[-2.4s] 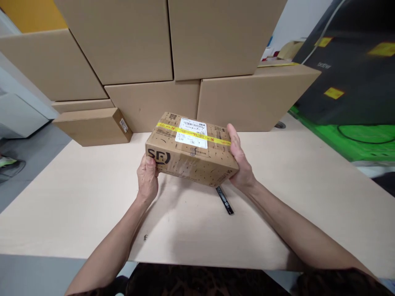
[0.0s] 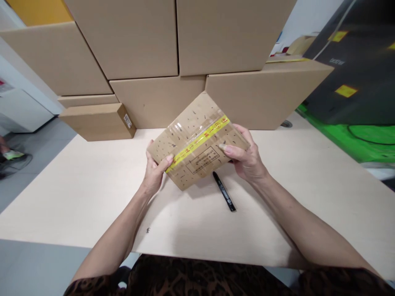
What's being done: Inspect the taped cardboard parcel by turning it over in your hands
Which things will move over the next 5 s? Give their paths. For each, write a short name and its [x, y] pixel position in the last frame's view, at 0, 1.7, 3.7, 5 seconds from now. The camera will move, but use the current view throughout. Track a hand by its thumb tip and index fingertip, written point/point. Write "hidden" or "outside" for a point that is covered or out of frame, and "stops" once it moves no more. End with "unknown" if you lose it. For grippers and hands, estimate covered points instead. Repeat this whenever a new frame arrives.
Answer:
cardboard parcel with yellow tape: [197, 141] [177, 149] [205, 169] [214, 157]
left hand: [172, 156]/[156, 142] [142, 150]/[138, 145] [161, 150]/[165, 150] [174, 163]/[175, 148]
right hand: [221, 149]/[226, 128] [209, 155]/[206, 145] [218, 195]/[224, 179] [235, 172]/[235, 140]

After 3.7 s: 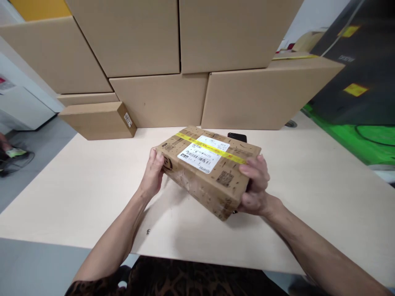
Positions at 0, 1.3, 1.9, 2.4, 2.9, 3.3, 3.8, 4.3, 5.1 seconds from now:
cardboard parcel with yellow tape: [207, 170] [216, 159] [213, 163] [207, 166] [209, 169] [201, 168] [194, 164] [208, 166] [215, 150]
left hand: [162, 150]/[166, 150] [175, 164]/[176, 148] [168, 170]/[160, 142] [171, 174]/[166, 152] [170, 171]/[177, 158] [217, 197]/[205, 156] [247, 205]/[256, 169] [187, 169]/[172, 135] [179, 176]/[172, 137]
right hand: [220, 197]/[225, 180] [238, 175]/[237, 141] [241, 193]/[237, 141] [235, 200]/[239, 141] [235, 188]/[237, 139] [226, 200]/[239, 144] [224, 205]/[235, 147] [232, 174]/[234, 145] [255, 146]/[229, 144]

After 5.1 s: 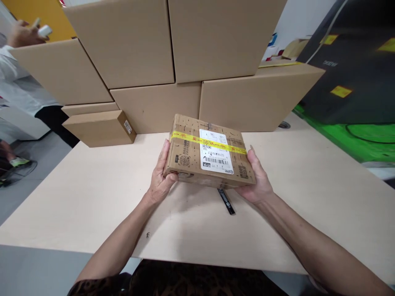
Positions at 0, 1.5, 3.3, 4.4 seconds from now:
cardboard parcel with yellow tape: [210, 153] [212, 151] [209, 151] [202, 162]
left hand: [176, 179]/[169, 142] [167, 157]/[176, 152] [177, 182]/[170, 145] [168, 156]/[170, 159]
right hand: [247, 148]/[224, 147] [222, 181]/[244, 134] [234, 155]/[224, 155] [244, 162]/[244, 135]

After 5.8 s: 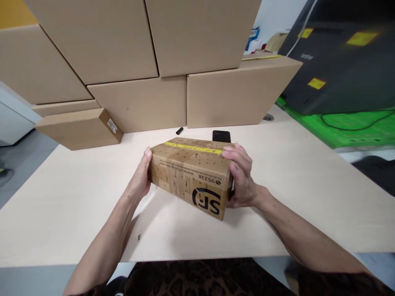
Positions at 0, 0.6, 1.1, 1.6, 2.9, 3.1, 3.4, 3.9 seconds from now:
cardboard parcel with yellow tape: [193, 174] [189, 174] [194, 180] [194, 169] [191, 151] [188, 149] [190, 143] [196, 141]
left hand: [152, 147]/[161, 148] [212, 230]/[206, 182] [186, 204]/[176, 154] [210, 205]/[228, 209] [158, 156]/[158, 141] [157, 154]/[159, 142] [159, 153]/[164, 151] [166, 155]/[173, 154]
right hand: [214, 191]/[231, 167] [211, 206]/[217, 183] [217, 212]/[235, 167] unknown

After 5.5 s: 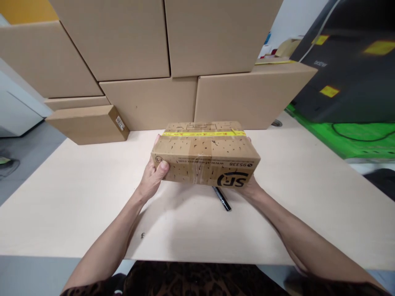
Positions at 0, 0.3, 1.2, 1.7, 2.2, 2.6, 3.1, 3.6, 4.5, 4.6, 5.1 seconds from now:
cardboard parcel with yellow tape: [205, 153] [199, 140] [205, 162] [206, 160] [196, 166] [190, 150] [191, 155] [193, 153] [202, 146] [200, 147] [192, 150]
left hand: [165, 161]/[163, 139] [163, 164]/[151, 134] [177, 176]/[173, 146] [152, 166]/[173, 141] [162, 151]/[165, 148] [158, 156]/[153, 144] [153, 149]/[149, 136] [174, 167]/[173, 143] [185, 168]/[171, 144] [181, 166]/[170, 143] [153, 146]/[160, 139]

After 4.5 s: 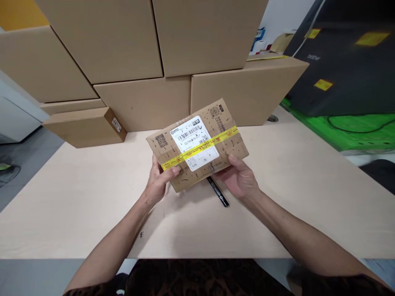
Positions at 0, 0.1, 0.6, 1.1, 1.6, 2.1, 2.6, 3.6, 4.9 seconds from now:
cardboard parcel with yellow tape: [197, 145] [196, 145] [188, 149] [188, 141] [186, 143] [162, 134] [161, 137] [171, 139] [167, 146]
black marker pen: [217, 191] [217, 191] [217, 191] [217, 191] [217, 191] [217, 191] [215, 187] [220, 184] [201, 185]
left hand: [180, 167]/[168, 143] [177, 165]/[167, 143] [148, 146]/[156, 139] [173, 158]/[162, 148] [169, 156]/[165, 152] [154, 149]/[151, 147] [153, 148]/[153, 152] [165, 152]/[157, 152] [156, 153]/[159, 156]
right hand: [222, 156]/[218, 145] [226, 153]/[223, 143] [216, 164]/[211, 151] [208, 170]/[203, 149] [212, 162]/[209, 150] [211, 173]/[213, 177] [225, 187]/[214, 192] [211, 177]/[208, 180] [196, 174]/[192, 152]

